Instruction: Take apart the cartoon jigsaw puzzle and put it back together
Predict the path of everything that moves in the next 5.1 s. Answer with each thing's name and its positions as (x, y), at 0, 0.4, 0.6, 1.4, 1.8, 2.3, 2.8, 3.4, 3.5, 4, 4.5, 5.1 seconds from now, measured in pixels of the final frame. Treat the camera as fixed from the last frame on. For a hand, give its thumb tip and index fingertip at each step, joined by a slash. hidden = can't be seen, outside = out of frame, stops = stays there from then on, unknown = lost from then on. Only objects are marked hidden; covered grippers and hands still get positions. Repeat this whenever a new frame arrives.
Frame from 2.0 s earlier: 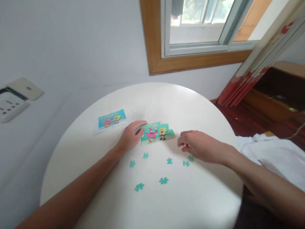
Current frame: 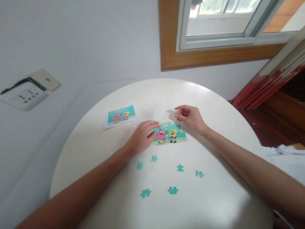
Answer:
teal jigsaw piece: (177, 116) (176, 118) (175, 120) (175, 123) (175, 123) (173, 124) (173, 124) (173, 124) (173, 124) hidden hidden hidden
teal jigsaw piece: (200, 174) (200, 174) (200, 174) (200, 174) (200, 174) (200, 174) (200, 174) (200, 174) (196, 170) (180, 122) stops
left hand: (157, 132)/(162, 126) (157, 132)/(162, 127) (157, 132)/(162, 127) (157, 132)/(162, 127) (159, 133)/(162, 126) (163, 145)/(165, 127) (160, 133)/(162, 125) (154, 129)/(159, 124) (155, 129)/(159, 124) (163, 138)/(166, 129) stops
right hand: (175, 116)/(174, 111) (175, 119)/(173, 111) (175, 119)/(173, 115) (176, 122)/(174, 124) (180, 119)/(174, 121) (185, 120)/(177, 121) (176, 132)/(171, 135) (200, 170)/(197, 173) (199, 164)/(195, 169) (181, 124)/(181, 124) (179, 122)/(177, 122) (178, 120)/(179, 121)

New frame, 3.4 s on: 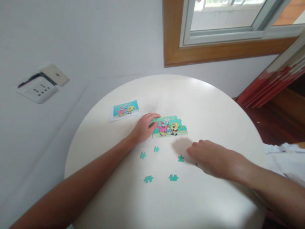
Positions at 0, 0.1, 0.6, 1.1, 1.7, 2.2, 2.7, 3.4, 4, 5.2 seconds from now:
teal jigsaw piece: (197, 164) (195, 160) (181, 116) (179, 115) (179, 117) (178, 118) (178, 118) (178, 118) (178, 118) hidden
teal jigsaw piece: (143, 155) (143, 155) (143, 155) (143, 155) (143, 155) (143, 155) (143, 155) (143, 155) (143, 155) (184, 116)
left hand: (157, 122)/(161, 117) (157, 122)/(161, 117) (164, 131)/(168, 122) (164, 132)/(168, 123) (164, 132)/(168, 124) (165, 133)/(168, 124) (164, 131)/(168, 123) (156, 124)/(165, 119) (152, 122)/(162, 118) (162, 127)/(166, 122)
right hand: (199, 160)/(196, 163) (198, 156)/(194, 159) (182, 118)/(182, 118) (180, 116)/(178, 116) (180, 114)/(180, 116) (180, 114)/(179, 115) (174, 159)/(174, 163) (184, 156)/(181, 158) (159, 159)/(152, 159) (183, 112)/(184, 114)

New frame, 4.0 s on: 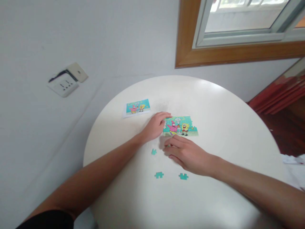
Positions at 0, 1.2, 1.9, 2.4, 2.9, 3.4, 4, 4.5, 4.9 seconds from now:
teal jigsaw piece: (154, 152) (195, 117) (192, 117) (192, 118) (192, 118) (192, 118) hidden hidden hidden
teal jigsaw piece: (191, 158) (191, 158) (191, 158) (191, 158) (191, 158) (188, 149) (197, 117) (194, 123) (195, 124)
left hand: (164, 121)/(173, 118) (173, 127)/(177, 122) (174, 127)/(178, 122) (159, 115)/(166, 112) (163, 118)/(169, 116) (165, 120)/(171, 118) (166, 121)/(171, 119) (175, 132)/(180, 128) (175, 132)/(180, 128)
right hand: (170, 156)/(163, 156) (195, 113)/(195, 115) (193, 113)/(193, 115) (197, 123)/(195, 124) (195, 158)/(194, 159) (190, 150)/(187, 152) (200, 117)/(200, 119) (197, 123)/(194, 124) (195, 122)/(194, 123)

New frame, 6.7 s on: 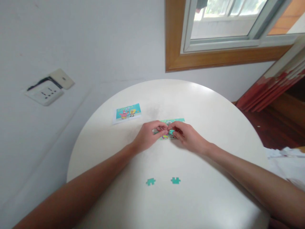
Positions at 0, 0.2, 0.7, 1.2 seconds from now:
teal jigsaw piece: (171, 133) (170, 134) (167, 130) (154, 122)
left hand: (167, 131)/(167, 128) (169, 134)/(168, 128) (164, 129)/(166, 127) (155, 122)/(155, 122)

